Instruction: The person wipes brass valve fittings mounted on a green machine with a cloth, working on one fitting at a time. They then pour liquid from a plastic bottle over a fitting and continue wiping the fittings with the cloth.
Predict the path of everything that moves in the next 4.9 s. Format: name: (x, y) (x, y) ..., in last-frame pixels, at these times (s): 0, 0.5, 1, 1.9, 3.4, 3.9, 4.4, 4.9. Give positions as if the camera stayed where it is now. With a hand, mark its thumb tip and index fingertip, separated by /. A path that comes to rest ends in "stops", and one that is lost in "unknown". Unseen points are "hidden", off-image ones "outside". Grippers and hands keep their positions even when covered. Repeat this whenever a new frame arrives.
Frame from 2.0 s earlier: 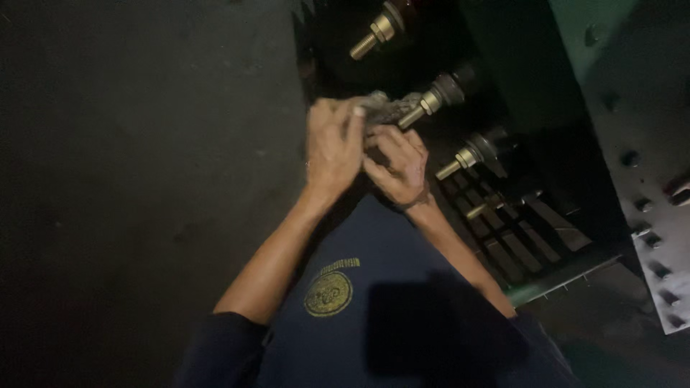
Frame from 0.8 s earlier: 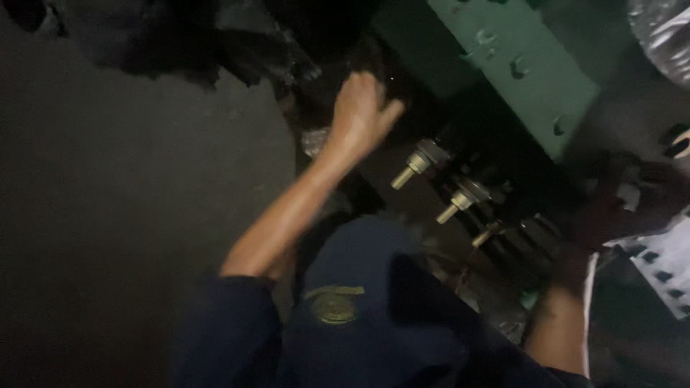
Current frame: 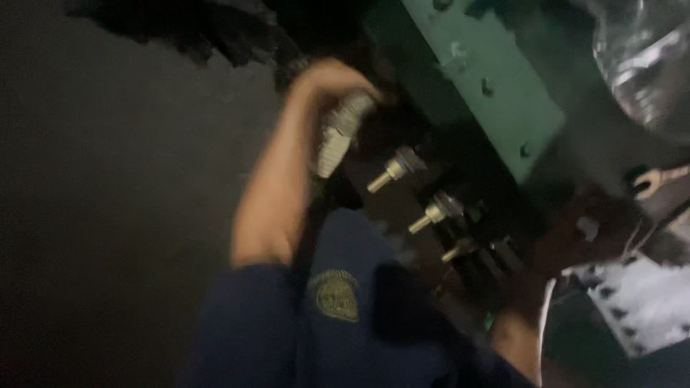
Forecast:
grey patterned cloth rag: (340, 134) (346, 143) (295, 147) (332, 178) (380, 155) (381, 158) (383, 171) (395, 207)
left hand: (378, 98)/(369, 91) (393, 99)/(394, 113) (370, 126)/(356, 84) (343, 196)/(336, 176) (426, 156)/(425, 142) (424, 146)/(423, 143) (424, 159)/(427, 159) (419, 167)/(412, 161)
right hand: (592, 189)/(593, 204) (602, 209)/(603, 220) (606, 201)/(614, 215) (584, 156)/(659, 164) (606, 211)/(644, 231) (600, 228)/(629, 233) (617, 243)/(631, 250) (614, 231)/(612, 244)

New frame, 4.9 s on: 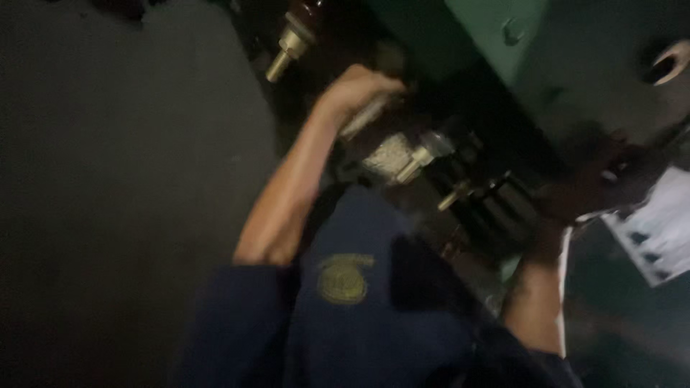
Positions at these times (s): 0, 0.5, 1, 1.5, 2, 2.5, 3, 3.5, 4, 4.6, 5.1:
grey patterned cloth rag: (383, 149) (381, 134) (363, 118) (347, 106) (352, 120) (362, 119) (357, 122) (324, 95) (317, 109) (356, 134) (356, 121)
left hand: (403, 100)/(395, 95) (395, 60)/(401, 71) (392, 110)/(384, 102) (396, 66)/(387, 64) (396, 119)/(379, 111) (402, 101)/(400, 95) (364, 69)/(383, 55) (395, 79)/(381, 47) (391, 95)/(376, 43) (400, 119)/(397, 102) (406, 108)/(407, 106)
right hand: (625, 133)/(623, 149) (618, 130)/(642, 126) (605, 133)/(625, 142) (610, 140)/(653, 141) (612, 131)/(654, 140) (611, 127)/(643, 136) (616, 113)/(644, 117) (600, 91)/(609, 114) (607, 111)/(631, 117) (622, 128)/(665, 137) (636, 130)/(669, 144)

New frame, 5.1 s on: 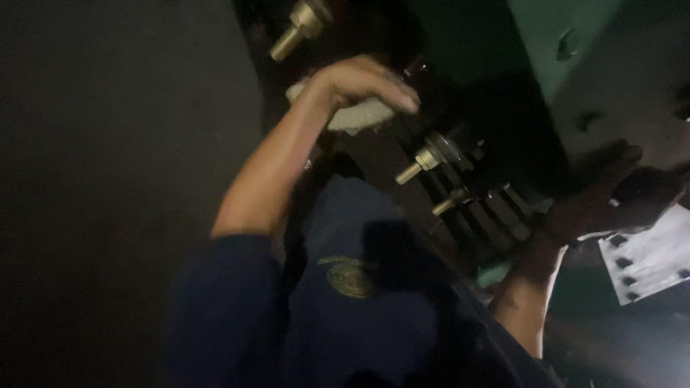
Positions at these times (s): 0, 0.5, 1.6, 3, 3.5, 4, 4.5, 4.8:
grey patterned cloth rag: (358, 114) (368, 124) (367, 137) (299, 126) (342, 167) (387, 49) (383, 136) (383, 91)
left hand: (413, 107)/(413, 104) (411, 113)/(405, 99) (385, 52)/(423, 75) (372, 109)/(347, 71) (341, 176)/(341, 135) (384, 83)/(363, 34) (394, 107)/(393, 74) (400, 94)/(398, 63)
right hand: (635, 158)/(662, 175) (636, 155)/(621, 184) (651, 121)/(665, 138) (595, 124)/(644, 128) (363, 181)/(372, 174) (444, 124)/(456, 119) (635, 170)/(639, 180) (634, 166)/(634, 187)

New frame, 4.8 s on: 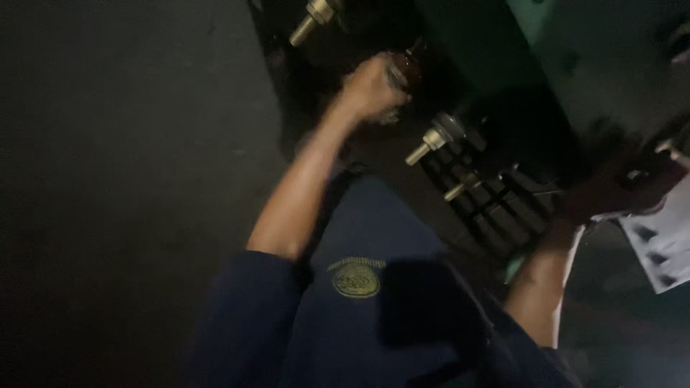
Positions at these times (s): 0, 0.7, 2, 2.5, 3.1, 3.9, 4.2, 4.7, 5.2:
grey patterned cloth rag: (392, 92) (337, 78) (424, 123) (411, 92) (407, 103) (423, 99) (388, 92) (378, 82) (346, 94)
left hand: (408, 93)/(404, 67) (414, 82)/(403, 66) (411, 139)/(428, 123) (389, 41)/(388, 36) (379, 62)/(378, 48) (389, 77)/(404, 50) (365, 59)/(384, 40) (364, 58)/(370, 54) (367, 70)/(360, 63)
right hand: (636, 140)/(641, 161) (622, 135)/(628, 154) (378, 168)/(395, 129) (419, 111)/(435, 113) (442, 138)/(448, 135) (440, 113)/(453, 104) (367, 102)/(394, 88) (382, 86)/(404, 84) (362, 73)/(381, 70)

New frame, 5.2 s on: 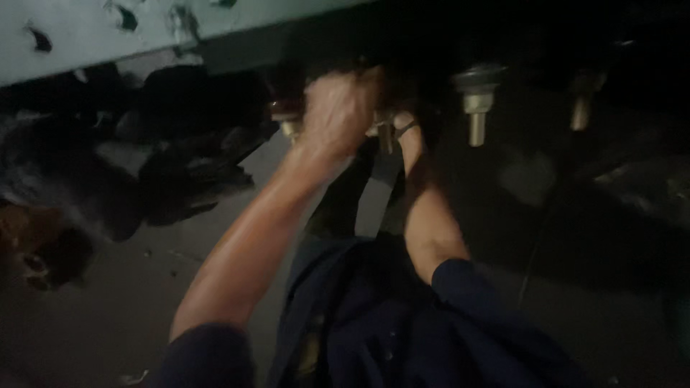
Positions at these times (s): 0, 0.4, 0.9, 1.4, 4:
grey patterned cloth rag: (379, 121) (397, 161) (384, 144) (425, 140) (386, 95)
left hand: (364, 97)/(355, 98) (350, 163)/(354, 147) (352, 99)/(350, 93) (312, 135)/(309, 117) (402, 106)/(373, 104)
right hand: (384, 88)/(395, 68) (394, 125)/(404, 110) (390, 129)/(398, 119) (473, 129)/(495, 123) outside

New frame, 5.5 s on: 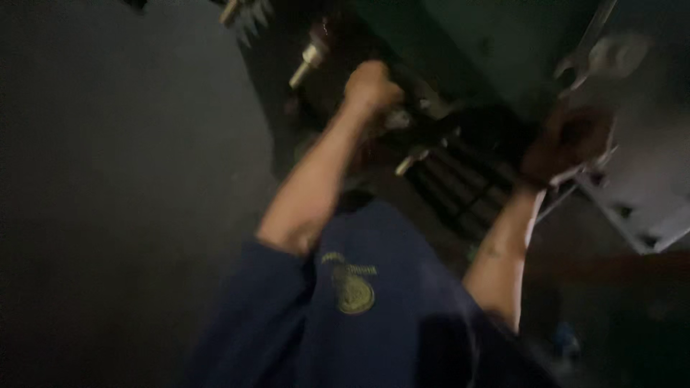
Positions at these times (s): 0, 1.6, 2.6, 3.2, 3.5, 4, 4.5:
grey patterned cloth rag: (397, 116) (392, 69) (341, 136) (387, 132) (391, 132) (399, 131) (397, 70)
left hand: (394, 94)/(382, 70) (395, 84)/(384, 70) (400, 107)/(385, 73) (401, 106)/(401, 104) (405, 107)/(401, 90) (380, 148)/(387, 107) (401, 95)/(388, 83)
right hand: (570, 102)/(570, 124) (595, 102)/(591, 135) (554, 157)/(560, 161) (598, 111)/(584, 136) (606, 124)/(593, 148) (598, 111)/(592, 135) (583, 102)/(576, 129)

